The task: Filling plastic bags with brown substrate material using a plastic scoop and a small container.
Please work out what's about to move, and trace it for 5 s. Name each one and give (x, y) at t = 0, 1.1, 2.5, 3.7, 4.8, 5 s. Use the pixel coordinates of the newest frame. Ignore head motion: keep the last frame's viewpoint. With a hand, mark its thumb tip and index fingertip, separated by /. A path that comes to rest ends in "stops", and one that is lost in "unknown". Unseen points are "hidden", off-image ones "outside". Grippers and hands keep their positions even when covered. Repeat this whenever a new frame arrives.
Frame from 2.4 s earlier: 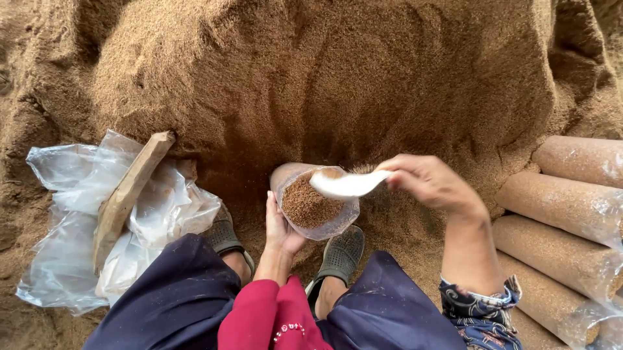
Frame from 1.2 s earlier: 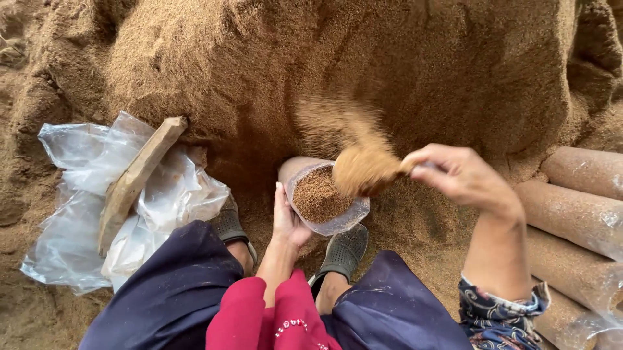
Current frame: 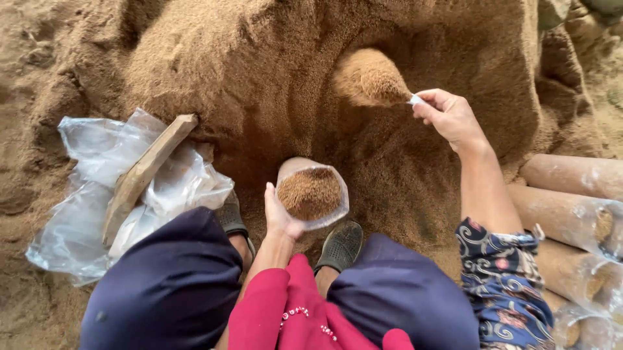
white plastic scoop: (383, 84) (331, 175) (337, 176) (339, 179) (326, 180) (322, 181)
plastic bag filled with brown substrate: (310, 192) (317, 203) (324, 209) (325, 220) (323, 224) (319, 221)
left hand: (265, 176)/(292, 172) (289, 199)/(284, 200) (295, 208)/(289, 209) (293, 217)/(292, 216) (295, 218)/(292, 211) (289, 218)/(289, 216)
right hand: (411, 107)/(413, 98) (350, 204)/(354, 199) (350, 205)/(356, 212) (349, 214)/(353, 216) (347, 214)/(354, 217) (345, 213)/(350, 213)

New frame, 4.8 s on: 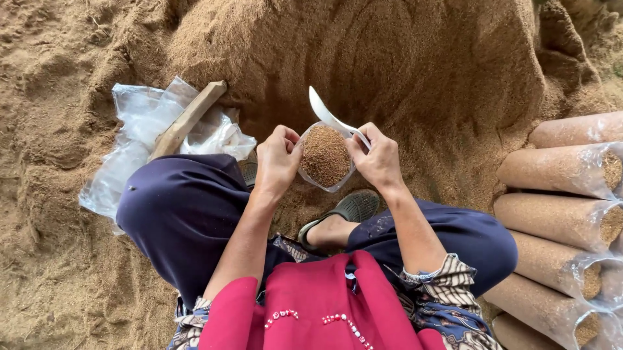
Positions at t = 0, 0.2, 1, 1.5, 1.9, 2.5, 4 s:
white plastic scoop: (326, 113) (323, 119) (310, 120) (318, 124) (341, 101) (321, 122) (359, 88)
plastic bag filled with brown substrate: (325, 157) (322, 159) (319, 160) (319, 164) (323, 162) (320, 166) (310, 168)
left hand: (301, 151)/(299, 144) (297, 155)/(297, 153) (295, 161)/(294, 157) (297, 154)/(297, 151) (300, 151)/(290, 142) (292, 165)/(298, 153) (302, 164)/(294, 148)
right hand: (345, 143)/(351, 145) (343, 148)/(348, 149) (335, 142)/(339, 142) (342, 150)/(345, 151) (346, 129)/(355, 133) (344, 145)/(345, 147) (359, 94)/(358, 92)

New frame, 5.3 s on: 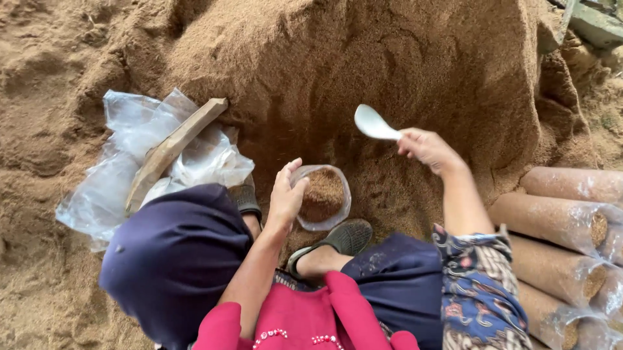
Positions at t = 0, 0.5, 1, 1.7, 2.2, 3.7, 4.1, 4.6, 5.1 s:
white plastic scoop: (375, 125) (384, 92) (381, 136) (337, 144) (317, 164) (373, 135) (330, 154) (362, 140) (327, 159)
plastic bag filled with brown substrate: (320, 196) (319, 194) (328, 191) (328, 186) (326, 195) (325, 196) (328, 192) (320, 196) (319, 194)
left hand: (309, 182)/(301, 160) (309, 180)/(305, 158) (298, 169)/(296, 150) (306, 180)/(297, 184) (303, 188)/(301, 187) (289, 180)/(294, 178) (295, 197)/(296, 187) (289, 191)/(290, 178) (296, 192)/(286, 185)
right hand: (398, 141)/(395, 137) (394, 108)/(394, 104) (404, 159)/(403, 148) (340, 179)/(357, 172) (346, 184)/(350, 185) (377, 165)/(372, 172) (354, 186)/(357, 182) (370, 169)/(367, 178) (339, 190)/(348, 182)

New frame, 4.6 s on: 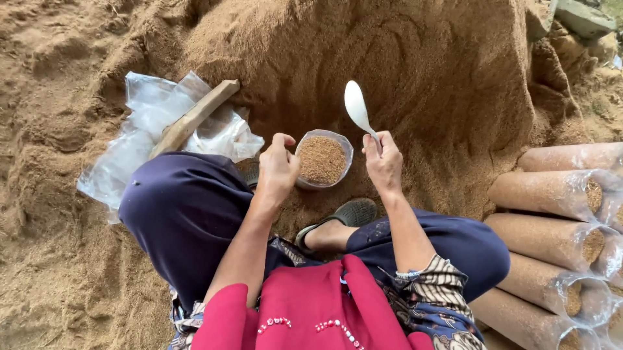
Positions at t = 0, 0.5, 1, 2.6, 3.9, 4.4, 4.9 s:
white plastic scoop: (358, 109) (326, 131) (365, 125) outside (615, 141) (395, 66) (409, 24)
plastic bag filled with brown substrate: (321, 159) (320, 164) (346, 160) outside hidden hidden hidden
left hand: (292, 158)/(293, 146) (298, 165)/(289, 159) (325, 142)/(319, 142) (419, 87)/(410, 76) (292, 48)/(310, 18) (143, 151)/(156, 130) (228, 145)/(224, 141)
right hand: (367, 135)/(364, 146) (338, 160)/(347, 154) (368, 156)/(364, 169) outside (575, 179)/(565, 172) (404, 97)/(405, 95) (397, 73)/(403, 66)

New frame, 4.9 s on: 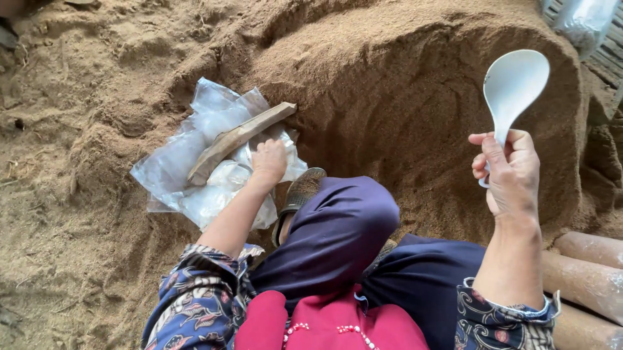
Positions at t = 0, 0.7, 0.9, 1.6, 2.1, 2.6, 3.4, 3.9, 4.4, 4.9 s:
white plastic scoop: (512, 95) (570, 107) (593, 121) (482, 132) (555, 127) (569, 119) (615, 121) outside outside outside
empty clear plastic bag: hidden (276, 103) (373, 60) (445, 104) (446, 94) (451, 105) (452, 114) (470, 120) (476, 117) (461, 113)
left hand: (279, 155)/(276, 150) (258, 85)/(269, 99) (339, 57)/(349, 68) (425, 62)/(450, 61) (397, 53)/(411, 42) (388, 58)/(409, 32) (379, 75)/(389, 66) (381, 72)/(385, 82) (415, 62)/(425, 13) (379, 57)/(380, 38)
right hand: (487, 138)/(492, 131) (512, 142)/(524, 136) (525, 145)/(535, 129) (467, 157)/(461, 146) (505, 145)/(505, 133) (505, 147)/(509, 134) (538, 142)/(539, 132) (592, 153)/(586, 128) (560, 161)/(575, 144) (577, 156)/(577, 132)

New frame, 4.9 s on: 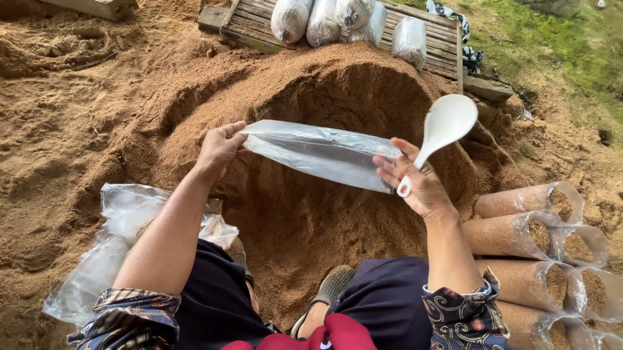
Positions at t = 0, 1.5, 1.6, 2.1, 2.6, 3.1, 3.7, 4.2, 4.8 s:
white plastic scoop: (445, 128) (425, 137) (428, 137) (442, 140) (377, 182) (332, 184) (289, 174) (296, 185) (299, 190)
empty clear plastic bag: (319, 154) (320, 167) (320, 168) (314, 145) (304, 157) (302, 171) (333, 204) (349, 214) (327, 205)
left hand: (245, 135)/(243, 121) (264, 150)/(255, 139) (262, 149)/(254, 137) (238, 130)/(238, 125) (233, 129)/(234, 123) (232, 133)/(236, 119) (262, 131)/(274, 127) (273, 132)/(281, 142) (261, 153)/(266, 147)
right hand: (400, 155)/(394, 140) (383, 178)/(379, 167) (384, 178)/(380, 167) (421, 170)/(413, 168) (399, 199)/(391, 210) (352, 214)/(341, 210) (337, 213)/(315, 199) (305, 198)/(319, 197) (322, 214)/(318, 203)

